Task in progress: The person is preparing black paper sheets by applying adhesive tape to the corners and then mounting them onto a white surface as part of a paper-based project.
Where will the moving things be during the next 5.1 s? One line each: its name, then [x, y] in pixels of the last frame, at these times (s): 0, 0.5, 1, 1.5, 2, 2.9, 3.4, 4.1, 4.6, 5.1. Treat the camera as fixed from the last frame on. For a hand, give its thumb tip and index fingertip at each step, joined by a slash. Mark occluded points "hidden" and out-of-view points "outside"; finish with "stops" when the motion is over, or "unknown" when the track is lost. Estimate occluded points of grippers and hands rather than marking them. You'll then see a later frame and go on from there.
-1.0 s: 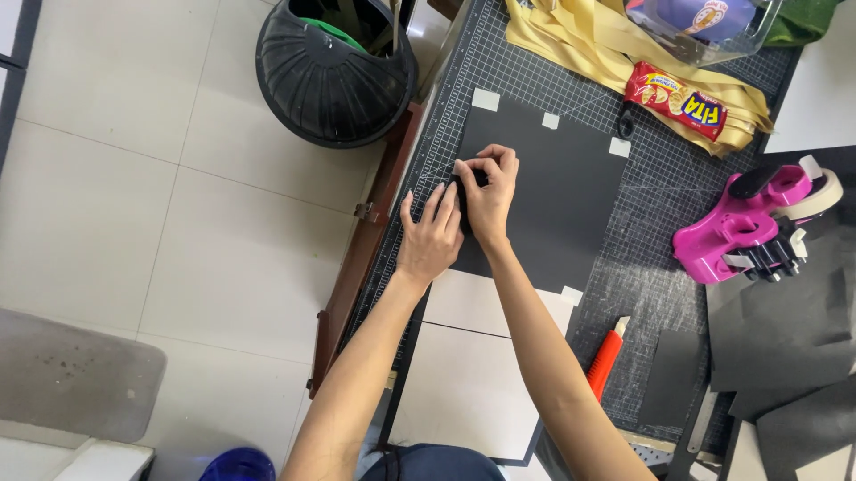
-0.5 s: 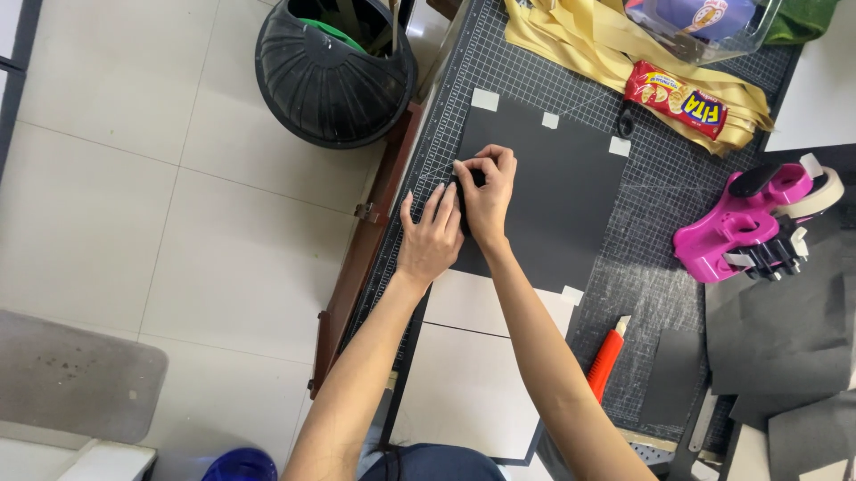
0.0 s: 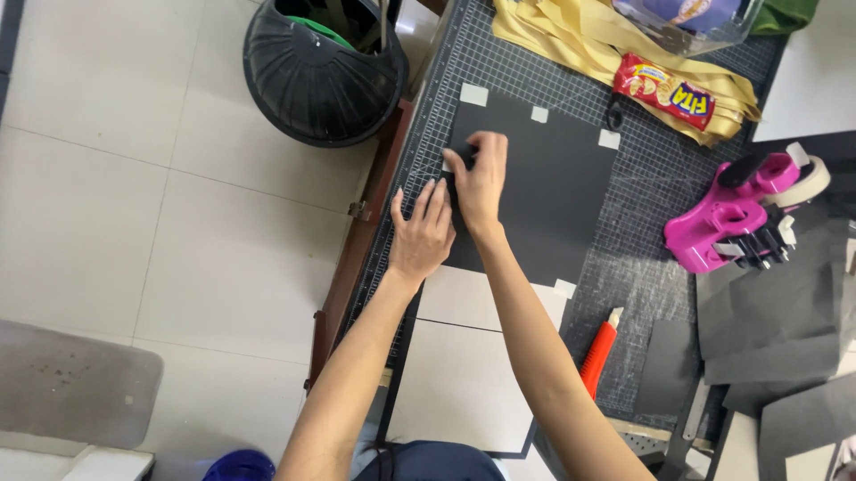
small piece of masking tape: [797, 154] [797, 154] [797, 154] [797, 154] [800, 154] [652, 209] [606, 228] [590, 224] stops
left hand: [448, 218]/[449, 199] [451, 218]/[452, 192] [458, 223]/[465, 195] [600, 243]/[591, 192] [607, 265]/[608, 217] [609, 289]/[604, 263] [592, 275]/[598, 274] [589, 274]/[594, 278] stops
right hand: [447, 155]/[472, 145] [439, 172]/[465, 148] [592, 258]/[596, 251] [807, 249]/[797, 248] [820, 159]/[816, 163] [651, 212]/[664, 204] [605, 232]/[622, 229] [591, 229]/[613, 230] [588, 235]/[619, 224] [583, 235]/[619, 221]

